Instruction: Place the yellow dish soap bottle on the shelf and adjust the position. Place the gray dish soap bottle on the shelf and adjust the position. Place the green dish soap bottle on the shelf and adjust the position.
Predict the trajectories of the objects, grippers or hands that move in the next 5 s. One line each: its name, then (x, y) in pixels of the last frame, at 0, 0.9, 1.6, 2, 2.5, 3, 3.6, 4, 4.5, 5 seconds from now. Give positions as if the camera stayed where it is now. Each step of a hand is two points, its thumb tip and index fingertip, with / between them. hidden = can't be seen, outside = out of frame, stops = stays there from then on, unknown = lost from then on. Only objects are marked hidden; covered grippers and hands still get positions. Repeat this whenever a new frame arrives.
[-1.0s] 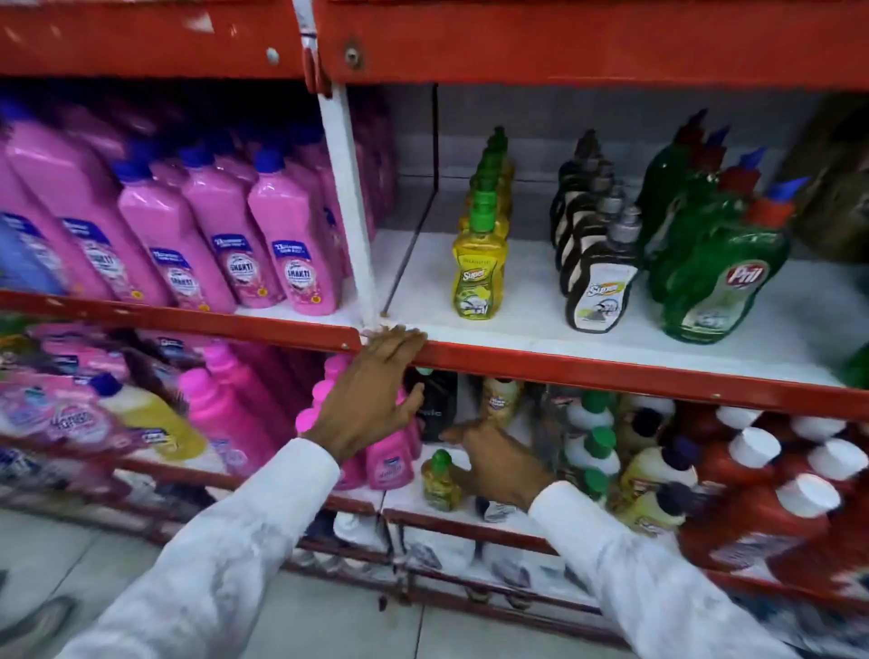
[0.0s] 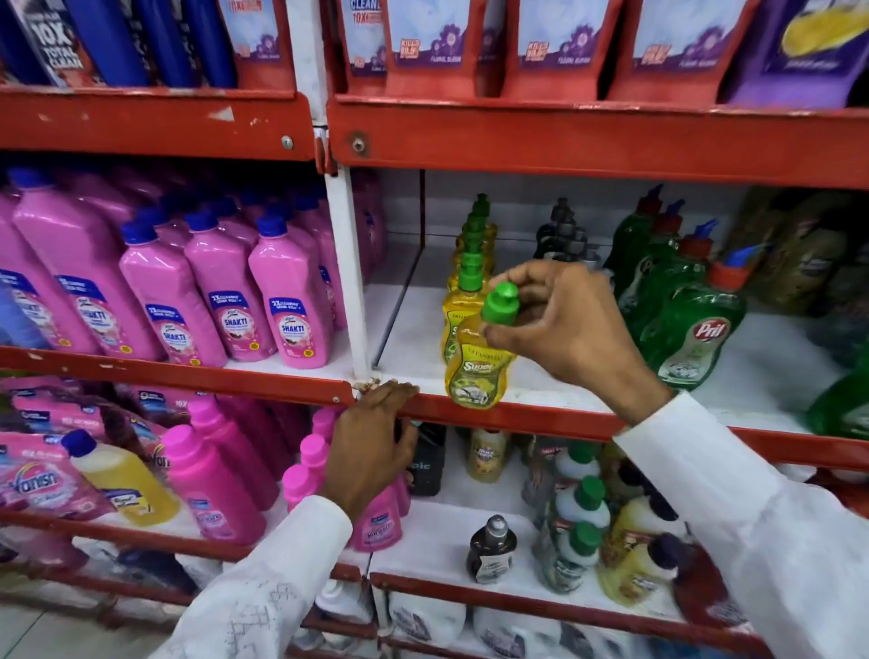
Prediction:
dark gray dish soap bottle with gray cap: (492, 552) (492, 552) (498, 554) (558, 497) (607, 353) (598, 361) stops
green Pril dish soap bottle: (847, 401) (847, 401) (847, 401) (847, 401) (847, 401) (847, 401) (847, 401) outside (807, 349) (791, 358)
left hand: (409, 428)/(416, 390) (494, 440)/(491, 399) (496, 443)/(518, 399) (495, 440)/(517, 401) (507, 448)/(521, 405) (549, 455)/(555, 404) (621, 467)/(639, 417) (626, 462)/(642, 416) (623, 463)/(640, 417) (673, 409)/(676, 368)
right hand: (481, 337)/(491, 294) (506, 363)/(510, 307) (499, 547)/(489, 523) (556, 488)/(556, 455) (602, 332)/(613, 296) (607, 340)/(622, 297) (834, 379)/outside (819, 371)/outside (675, 354)/(749, 355) (730, 396)/(733, 368)

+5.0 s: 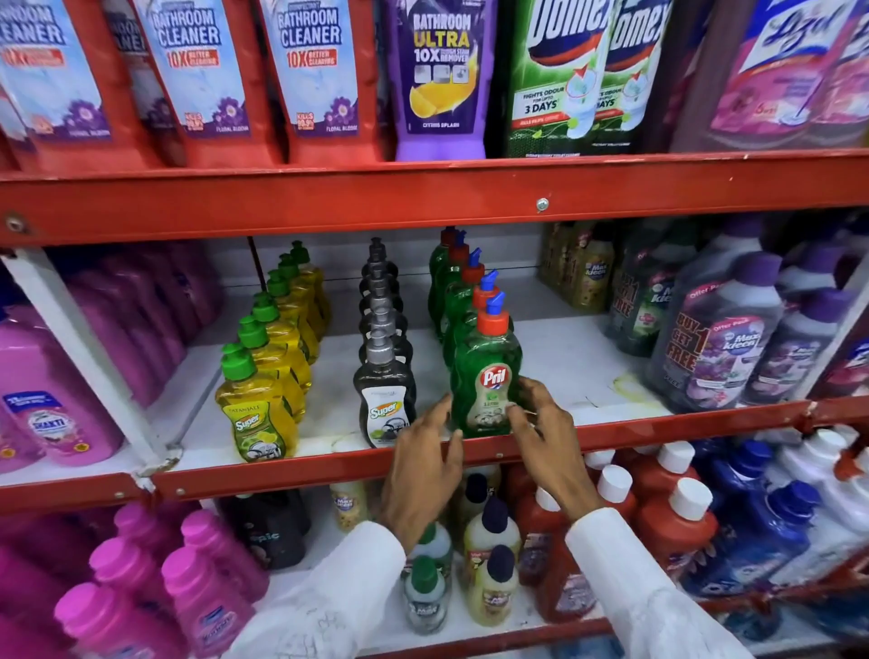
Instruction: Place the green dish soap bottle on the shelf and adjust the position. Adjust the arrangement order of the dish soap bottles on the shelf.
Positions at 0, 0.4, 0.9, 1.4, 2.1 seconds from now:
dark gray dish soap bottle with gray cap: (384, 397) (384, 397) (384, 397) (390, 396) (426, 393)
left hand: (460, 430)/(458, 390) (475, 419)/(461, 386) (389, 443)/(399, 429) (370, 435)/(372, 406) (254, 444)/(247, 413)
right hand: (510, 406)/(513, 379) (522, 409)/(516, 382) (485, 420)/(483, 399) (408, 427)/(405, 396) (348, 442)/(349, 409)

